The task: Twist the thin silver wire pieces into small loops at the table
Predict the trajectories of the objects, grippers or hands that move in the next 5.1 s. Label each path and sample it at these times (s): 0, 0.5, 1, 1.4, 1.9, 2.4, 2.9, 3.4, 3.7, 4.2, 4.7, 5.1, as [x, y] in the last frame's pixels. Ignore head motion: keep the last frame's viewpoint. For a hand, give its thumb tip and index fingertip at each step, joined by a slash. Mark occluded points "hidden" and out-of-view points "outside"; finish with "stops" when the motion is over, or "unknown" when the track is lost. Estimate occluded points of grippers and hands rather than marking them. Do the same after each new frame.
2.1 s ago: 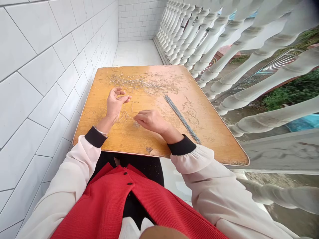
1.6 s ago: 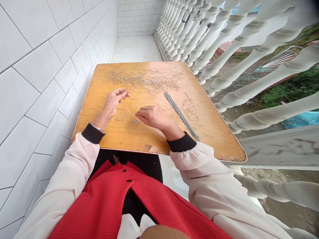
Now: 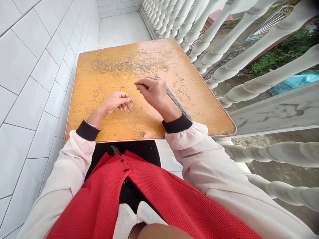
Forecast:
thin silver wire strand: [132, 103] [135, 97] [134, 95] [131, 90] [130, 89] [131, 89] [131, 89] [133, 94] [132, 98] [134, 98] [127, 89] [123, 89]
left hand: [132, 99]/[130, 103] [137, 94]/[135, 99] [136, 92]/[133, 97] [132, 87]/[131, 93] [131, 87]/[129, 93] [128, 87]/[131, 89] [128, 87]/[130, 89] [131, 95]/[133, 94] [133, 98]/[132, 99] [134, 98]/[131, 100] [125, 85]/[123, 90] [122, 87]/[120, 91]
right hand: [136, 84]/[132, 86] [135, 85]/[132, 90] [135, 85]/[131, 88] [135, 88]/[129, 90] [135, 87]/[130, 89] [135, 88]/[134, 93] [139, 81]/[134, 84] [137, 83]/[133, 87] [139, 78]/[136, 84] [143, 75]/[138, 81] [127, 91]/[129, 95] [128, 104]/[127, 105]

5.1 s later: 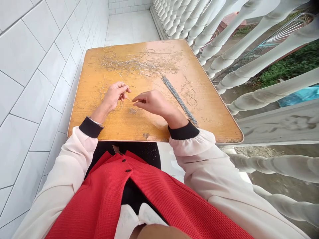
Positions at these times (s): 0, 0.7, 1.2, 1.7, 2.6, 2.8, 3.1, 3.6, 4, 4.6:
thin silver wire strand: [130, 88] [131, 91] [132, 96] [131, 94] [135, 89] [135, 89] [135, 89] [135, 91] [141, 92] [141, 98]
left hand: [129, 86]/[126, 90] [129, 92]/[129, 94] [130, 97]/[130, 100] [130, 93]/[129, 97] [134, 87]/[131, 91] [134, 86]/[132, 90] [133, 85]/[131, 89] [135, 89]/[131, 93] [141, 94]/[140, 99] [140, 103]/[141, 105]
right hand: [133, 103]/[132, 105] [147, 93]/[144, 99] [147, 91]/[146, 98] [140, 91]/[142, 98] [139, 86]/[139, 91] [138, 85]/[138, 90] [136, 87]/[139, 89] [133, 89]/[137, 95] [139, 80]/[142, 88] [136, 84]/[141, 91]

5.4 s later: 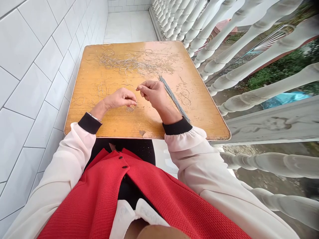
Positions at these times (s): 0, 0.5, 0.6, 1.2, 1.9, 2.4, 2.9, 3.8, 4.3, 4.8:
thin silver wire strand: [137, 98] [133, 85] [132, 84] [128, 91] [127, 92] [132, 87] [138, 95] [141, 98] stops
left hand: [136, 106]/[135, 105] [130, 82]/[129, 87] [130, 81]/[131, 84] [127, 76]/[126, 83] [128, 75]/[125, 83] [134, 83]/[129, 90] [140, 95]/[134, 99] [140, 100]/[141, 104] [139, 100]/[138, 103] [140, 98]/[138, 100]
right hand: [135, 87]/[139, 92] [139, 81]/[142, 88] [136, 83]/[139, 90] [126, 89]/[131, 97] [124, 99]/[128, 101] [140, 79]/[141, 75] [140, 88]/[143, 90] [141, 95]/[141, 100] [139, 95]/[141, 99] [143, 88]/[141, 88]

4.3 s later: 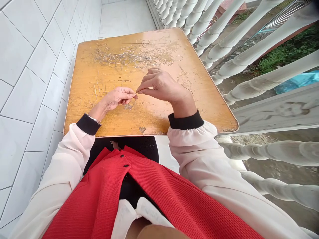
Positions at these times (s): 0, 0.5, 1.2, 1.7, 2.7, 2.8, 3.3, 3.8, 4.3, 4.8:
thin silver wire strand: [137, 94] [137, 94] [134, 88] [128, 85] [122, 84] [119, 83] [121, 84] [123, 86] [124, 90] [125, 92]
left hand: [137, 96]/[136, 99] [137, 94]/[136, 96] [137, 90]/[135, 94] [129, 68]/[126, 78] [119, 66]/[119, 74] [115, 65]/[116, 73] [112, 65]/[117, 67] [120, 68]/[123, 74] [122, 69]/[125, 78] [128, 80]/[126, 83]
right hand: [136, 91]/[138, 95] [140, 83]/[138, 84] [130, 84]/[133, 89] [133, 89]/[132, 93] [122, 94]/[124, 92] [122, 96]/[124, 93] [122, 93]/[124, 94] stops

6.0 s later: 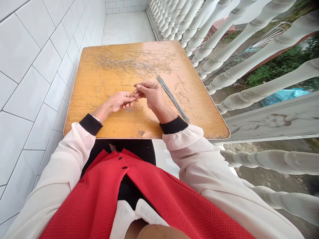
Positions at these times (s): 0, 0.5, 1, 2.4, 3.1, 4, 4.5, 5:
thin silver wire strand: [136, 96] [137, 92] [135, 90] [134, 89] [124, 92] [123, 91] [132, 93] [133, 93]
left hand: [137, 98]/[135, 101] [138, 90]/[135, 94] [138, 86]/[135, 96] [133, 84]/[132, 93] [120, 69]/[120, 74] [117, 69]/[121, 74] [132, 95]/[134, 97] [131, 95]/[132, 96]
right hand: [133, 82]/[135, 88] [139, 76]/[140, 82] [135, 83]/[136, 88] [136, 85]/[135, 87] [131, 96]/[130, 100] [125, 98]/[128, 100] [133, 92]/[132, 95] [133, 90]/[134, 89]

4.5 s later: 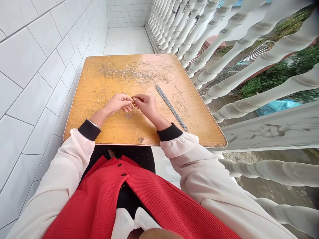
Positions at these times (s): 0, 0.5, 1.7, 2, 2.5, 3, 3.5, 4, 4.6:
thin silver wire strand: [132, 100] [133, 100] [123, 101] [123, 101] [125, 99] [125, 101] [123, 97] [134, 104] [137, 99]
left hand: [132, 103]/[133, 104] [131, 102]/[132, 103] [119, 81]/[121, 86] [119, 80]/[122, 86] [122, 85]/[122, 84] [123, 84]/[125, 88] [120, 81]/[120, 90] [137, 99]/[132, 104] [141, 94]/[135, 102]
right hand: [133, 99]/[132, 102] [133, 98]/[133, 97] [125, 109]/[127, 107] [125, 109]/[128, 107] [124, 109]/[128, 107] [123, 109]/[126, 108] [128, 98]/[130, 101] [138, 91]/[135, 88] [138, 91]/[136, 96]

